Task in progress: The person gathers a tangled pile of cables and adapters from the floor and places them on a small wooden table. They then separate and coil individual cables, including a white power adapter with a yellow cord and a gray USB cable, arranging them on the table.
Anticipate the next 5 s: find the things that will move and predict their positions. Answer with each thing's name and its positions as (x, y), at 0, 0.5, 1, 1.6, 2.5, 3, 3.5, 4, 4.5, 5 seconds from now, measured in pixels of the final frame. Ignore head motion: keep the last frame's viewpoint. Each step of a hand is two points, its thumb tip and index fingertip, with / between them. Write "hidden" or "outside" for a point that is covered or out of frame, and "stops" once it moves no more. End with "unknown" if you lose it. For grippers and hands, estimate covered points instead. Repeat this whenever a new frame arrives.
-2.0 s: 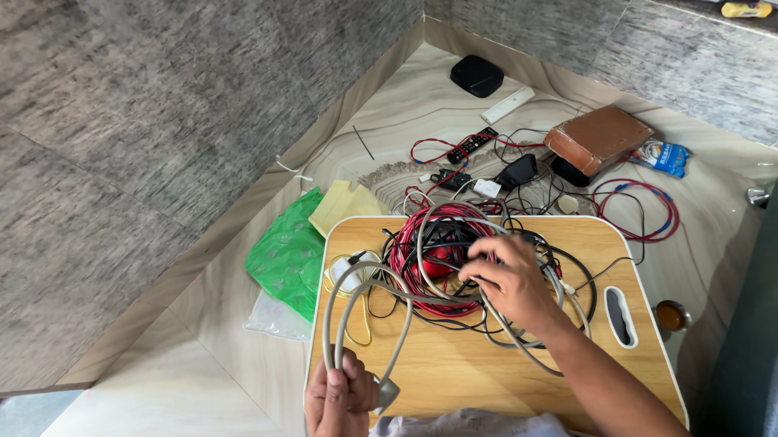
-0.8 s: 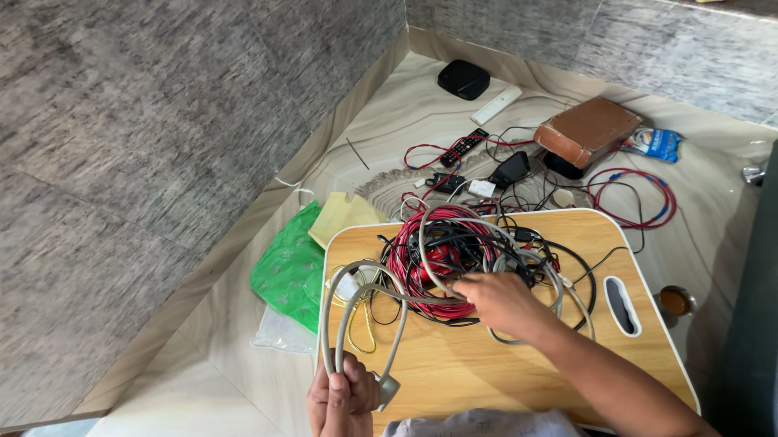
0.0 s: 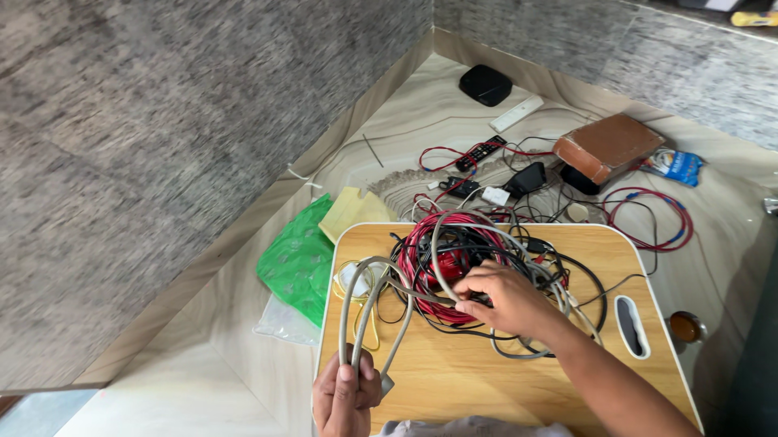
gray power cord with plug: (371, 310) (367, 319) (384, 323) (395, 303) (421, 288) (435, 290) (441, 286) (461, 295) (467, 319) (507, 261)
left hand: (341, 368)/(366, 376) (335, 379)/(358, 388) (372, 366)/(386, 380) (444, 314)/(443, 317) (450, 308)/(447, 324) (440, 323)/(439, 318) (454, 323)/(451, 317) (429, 325)/(418, 317) (416, 292)/(407, 267) (414, 290)/(406, 265)
right hand: (459, 308)/(457, 290) (455, 314)/(459, 302) (460, 281)/(449, 277) (464, 293)/(440, 280) (448, 310)/(455, 278) (469, 280)/(474, 256) (452, 272)/(462, 247) (475, 299)/(465, 266) (480, 330)/(477, 326) (584, 274)/(569, 275)

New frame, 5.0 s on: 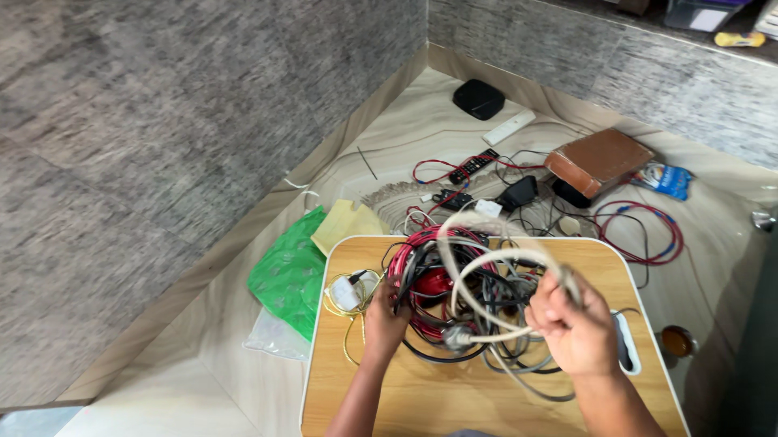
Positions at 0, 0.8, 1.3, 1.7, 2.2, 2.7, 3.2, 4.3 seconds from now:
gray power cord with plug: (496, 279) (481, 204) (454, 247) (465, 256) (455, 237) (359, 243) (339, 223) (423, 313)
thin black cable: hidden hidden (406, 324) (381, 349) (424, 385) (431, 386) (431, 386) hidden
left hand: (405, 305)/(397, 280) (443, 347)/(428, 299) (385, 329)/(370, 296) (390, 311)/(393, 294) (456, 368)/(420, 272) (338, 283)/(361, 279) (288, 246)/(320, 260) (405, 377)/(401, 365)
right hand: (572, 293)/(557, 294) (564, 193)/(538, 199) (499, 227)/(484, 224) (522, 232)/(499, 234) (471, 218)/(453, 218) (479, 289)/(469, 280) (487, 311)/(471, 295) (496, 288)/(461, 255)

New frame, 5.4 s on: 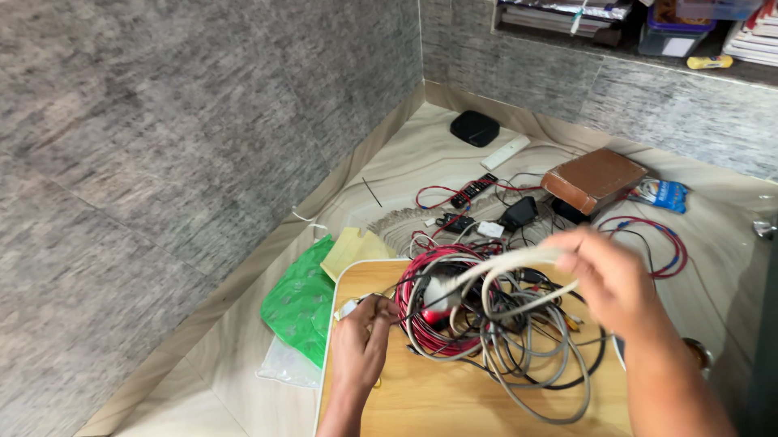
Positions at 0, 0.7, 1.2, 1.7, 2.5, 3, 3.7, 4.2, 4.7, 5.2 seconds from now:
gray power cord with plug: (511, 277) (452, 296) (476, 294) (488, 294) (463, 313) (589, 169) (688, 150) (517, 252) (434, 322) (404, 309)
thin black cable: (391, 303) (435, 356) (423, 357) (450, 368) (450, 368) (450, 368) (405, 350) (422, 372) stops
left hand: (380, 314)/(390, 313) (412, 329)/(421, 311) (397, 327)/(391, 310) (416, 340)/(412, 305) (389, 341)/(382, 306) (453, 358)/(469, 309) (379, 355)/(389, 360) (436, 325)/(446, 328) (424, 344)/(425, 324) (387, 336)/(403, 340)
right hand: (560, 258)/(545, 245) (484, 267)/(476, 256) (540, 263)/(527, 246) (574, 269)/(566, 252) (524, 295)/(498, 277) (723, 163)/(677, 191) outside (615, 270)/(583, 269) (445, 391)/(429, 366) (474, 363)/(504, 310)

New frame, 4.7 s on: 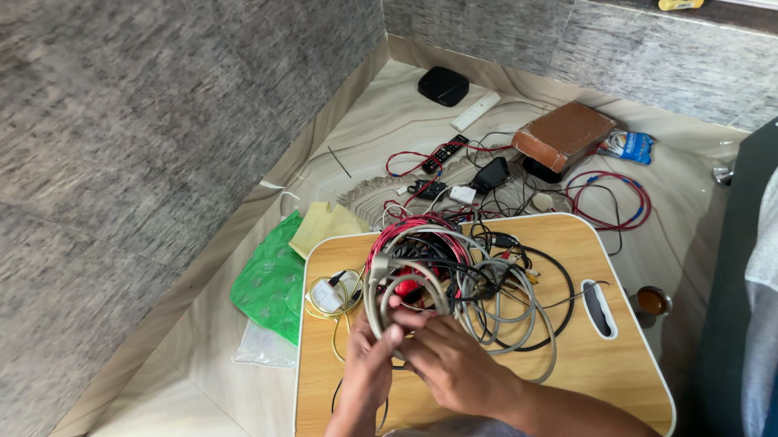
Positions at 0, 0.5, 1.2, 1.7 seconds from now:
gray power cord with plug: (405, 297) (375, 283) (397, 294) (398, 293)
left hand: (394, 321)/(397, 299) (358, 313)/(376, 315) (389, 333)/(396, 343) (399, 336)/(401, 348)
right hand: (417, 367)/(401, 344) (451, 332)/(481, 277) (468, 301)/(473, 251) (454, 291)/(463, 248)

